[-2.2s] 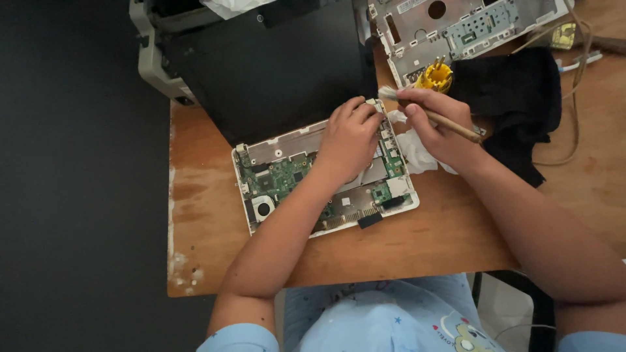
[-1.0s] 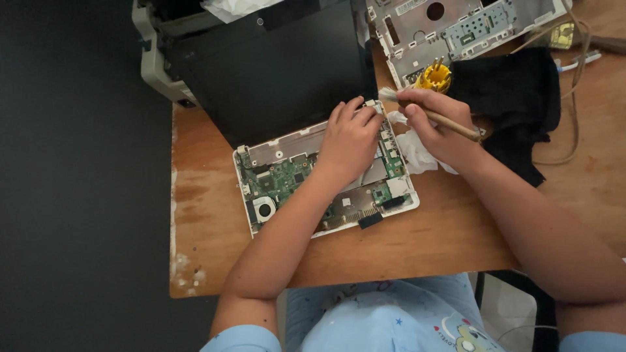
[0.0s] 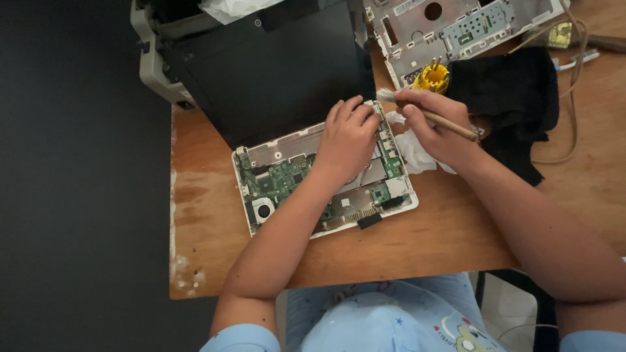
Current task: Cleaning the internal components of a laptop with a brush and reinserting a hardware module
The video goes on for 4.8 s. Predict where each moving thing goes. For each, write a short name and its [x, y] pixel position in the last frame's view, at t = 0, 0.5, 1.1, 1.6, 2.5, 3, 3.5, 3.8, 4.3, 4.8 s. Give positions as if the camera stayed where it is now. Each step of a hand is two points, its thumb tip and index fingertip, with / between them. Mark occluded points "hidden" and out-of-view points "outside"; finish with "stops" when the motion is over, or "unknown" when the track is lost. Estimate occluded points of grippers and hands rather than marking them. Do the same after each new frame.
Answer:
wooden-handled brush: [427, 115] [427, 115] [428, 115] [427, 112] [413, 125] [420, 125] [439, 115] [476, 66] [493, 67] [485, 72]
small hardware module: hidden hidden hidden hidden [363, 99] [387, 114] [407, 96] [431, 76] [467, 46] hidden
left hand: [373, 132]/[378, 120] [373, 131]/[377, 119] [371, 129]/[375, 117] [378, 122]/[377, 112] [351, 99]/[361, 92] [384, 116]/[386, 103] [328, 93]/[335, 75] [199, 89]/[185, 71] [185, 117]/[176, 106] [221, 115]/[210, 102]
right hand: [404, 102]/[392, 93] [405, 103]/[393, 94] [405, 102]/[394, 92] [403, 105]/[395, 91] [388, 123]/[380, 114] [394, 115]/[389, 103] [415, 99]/[410, 93] [460, 67]/[455, 64] [479, 48]/[476, 47] [465, 58]/[461, 57]

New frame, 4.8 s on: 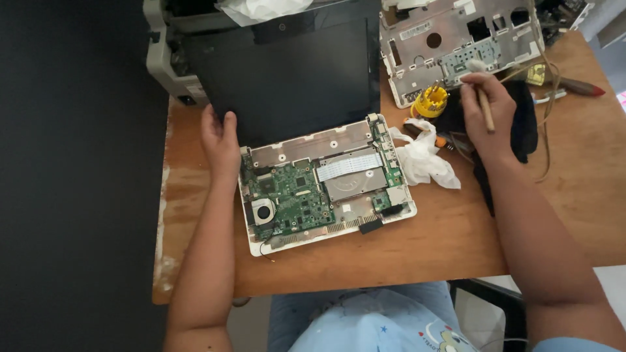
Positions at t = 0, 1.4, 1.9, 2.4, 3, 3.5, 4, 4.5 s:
wooden-handled brush: [483, 99] [487, 94] [490, 97] [484, 98] [484, 98] [516, 90] [558, 76] [562, 144]
open laptop with exposed motherboard: [308, 137] [309, 137] [293, 137] [264, 141] [244, 145] [249, 130] stops
left hand: [229, 115]/[217, 101] [229, 113]/[229, 102] [209, 115]/[210, 107] [181, 135]/[173, 126] [177, 129]/[172, 121] [304, 124]/[275, 94] [375, 165]/[388, 146] [363, 171]/[374, 155]
right hand: [466, 85]/[463, 83] [473, 87]/[475, 70] [475, 89]/[477, 73] [468, 89]/[470, 75] [470, 92]/[470, 79] [510, 77]/[511, 62] [549, 66]/[558, 50] [564, 146]/[551, 120]

